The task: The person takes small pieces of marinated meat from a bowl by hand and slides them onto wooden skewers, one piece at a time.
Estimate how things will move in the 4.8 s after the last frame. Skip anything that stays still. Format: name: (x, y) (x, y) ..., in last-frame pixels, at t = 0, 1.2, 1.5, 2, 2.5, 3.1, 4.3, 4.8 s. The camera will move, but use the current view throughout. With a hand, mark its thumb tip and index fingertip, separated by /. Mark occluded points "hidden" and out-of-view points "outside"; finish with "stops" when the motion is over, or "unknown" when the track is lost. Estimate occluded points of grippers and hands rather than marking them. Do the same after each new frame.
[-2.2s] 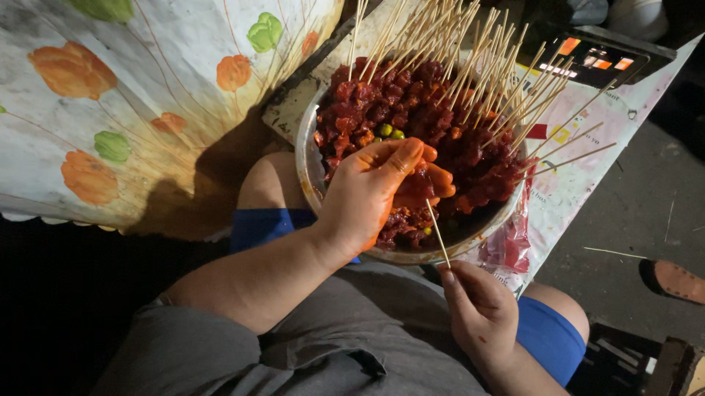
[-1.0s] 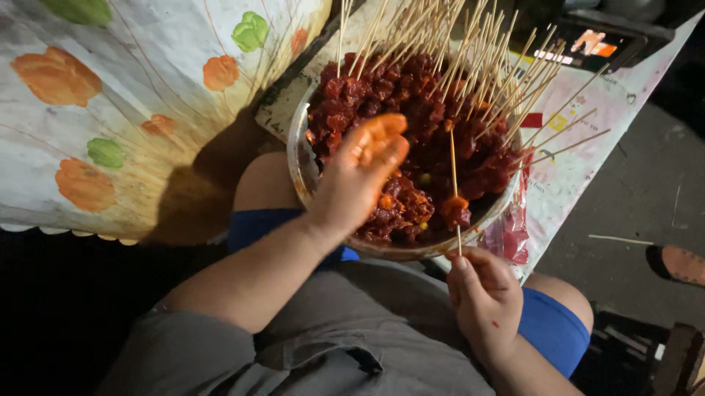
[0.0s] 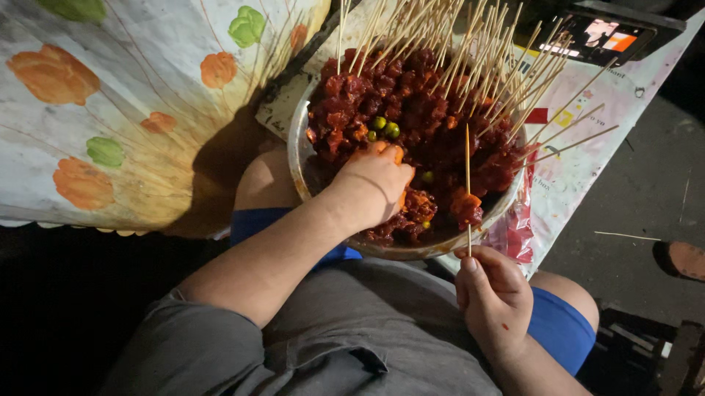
wooden skewer: (468, 191) (463, 192) (437, 200) (425, 204) (432, 207) (436, 212) (473, 195) (468, 198)
red marinated meat piece with orange fat: (467, 210) (463, 213) (443, 219) (434, 225) (438, 225) (442, 230) (471, 217) (468, 221)
smooth red marinated meat piece: hidden (391, 146) (397, 144) (391, 154) (409, 162) (418, 173) (472, 192) (467, 195)
left hand: (396, 191)/(397, 182) (397, 147)/(408, 122) (386, 122)/(406, 118) (389, 127)/(407, 125) (410, 148)/(427, 142) (405, 160)/(434, 160) (387, 166)/(384, 158) (360, 163)/(362, 161)
right hand: (471, 263)/(463, 253) (468, 265)/(460, 255) (454, 268)/(447, 260) (448, 274)/(442, 262) (448, 272)/(443, 262) (451, 273)/(446, 265) (474, 268)/(465, 260) (472, 271)/(463, 262)

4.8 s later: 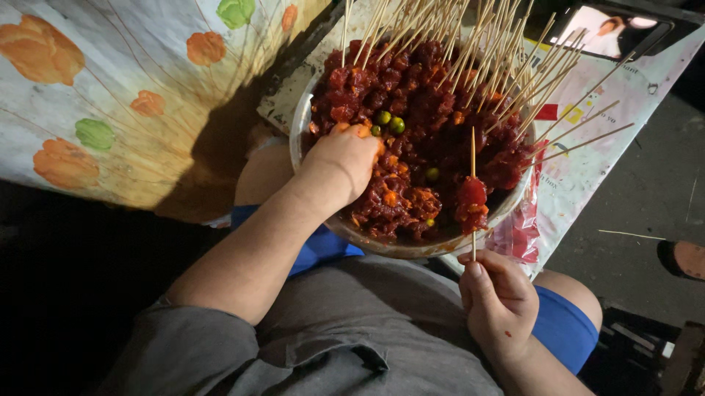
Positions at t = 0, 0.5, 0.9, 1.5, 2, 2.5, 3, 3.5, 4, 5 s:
wooden skewer: (474, 195) (476, 195) (473, 196) (470, 196) (445, 197) (425, 201) (425, 204) (433, 203) (435, 207) (439, 208)
red marinated meat piece with orange fat: (473, 218) (474, 218) (472, 220) (471, 220) (450, 217) (434, 222) (435, 224) (442, 224) (442, 229) (445, 229)
smooth red marinated meat piece: (473, 191) (475, 194) (470, 195) (469, 193) (444, 193) (424, 201) (425, 205) (434, 205) (434, 211) (438, 210)
dark red marinated meat piece: hidden hidden hidden (385, 151) (393, 134) (396, 144) (403, 153) (414, 156) (414, 165) (423, 168)
left hand: (366, 159)/(368, 157) (371, 164)/(363, 154) (378, 155)/(374, 143) (387, 123)/(401, 129) (397, 132)/(406, 132) (398, 126)/(411, 126) (407, 145)/(411, 140) (407, 145)/(415, 147) (416, 165)/(424, 166) (414, 157)/(441, 157)
right hand: (476, 268)/(468, 258) (476, 268)/(469, 258) (476, 268)/(468, 259) (474, 268)/(466, 259) (460, 266)/(453, 257) (450, 270)/(446, 258) (449, 268)/(446, 255) (451, 268)/(449, 256) (453, 270)/(451, 264) (456, 273)/(449, 266)

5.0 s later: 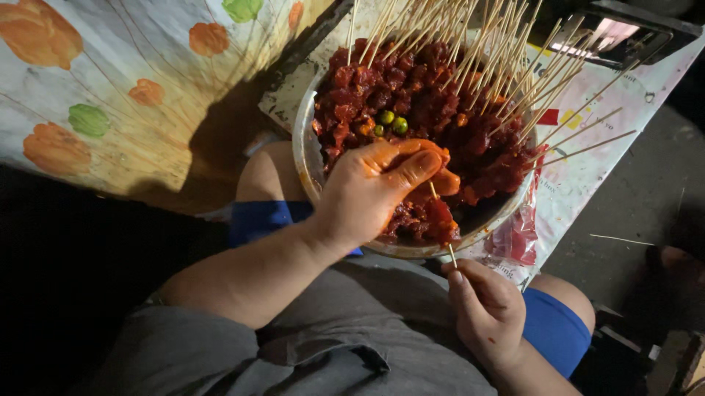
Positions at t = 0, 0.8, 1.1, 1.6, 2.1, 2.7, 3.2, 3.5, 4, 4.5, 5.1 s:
wooden skewer: (439, 210) (460, 199) (473, 194) (474, 197) (472, 198) (468, 198) (435, 202) (429, 205) (435, 207) stops
red marinated meat piece with orange fat: (445, 232) (460, 220) (472, 217) (473, 220) (470, 221) (469, 220) (442, 224) (437, 228) stops
smooth red marinated meat piece: (438, 212) (458, 199) (472, 196) (473, 197) (471, 198) (468, 198) (435, 204) (430, 208) (435, 210) stops
dark red marinated meat piece: (431, 173) (456, 175) (472, 170) (473, 172) (471, 174) (466, 175) (430, 182) (423, 187) (430, 191) stops
orange fatty marinated meat piece: hidden hidden hidden hidden hidden (385, 148) (404, 135) (407, 146) (417, 162) (428, 173) (421, 170)
left hand: (422, 161)/(449, 161) (406, 145)/(417, 120) (380, 126)/(378, 110) (375, 145)/(382, 140) (374, 159)/(371, 152) (394, 137)/(407, 131) (391, 121)/(413, 113) (397, 128)/(417, 124) (413, 149)/(429, 147) (425, 166)/(437, 169) (405, 136)/(420, 134)
right hand: (455, 277)/(447, 269) (465, 269)/(457, 263) (476, 268)/(466, 258) (476, 270)/(467, 262) (475, 271)/(467, 261) (474, 271)/(464, 261) (454, 276)/(448, 264) (451, 276)/(446, 265) (453, 275)/(449, 265) (452, 276)/(449, 267) (453, 278)/(446, 271)

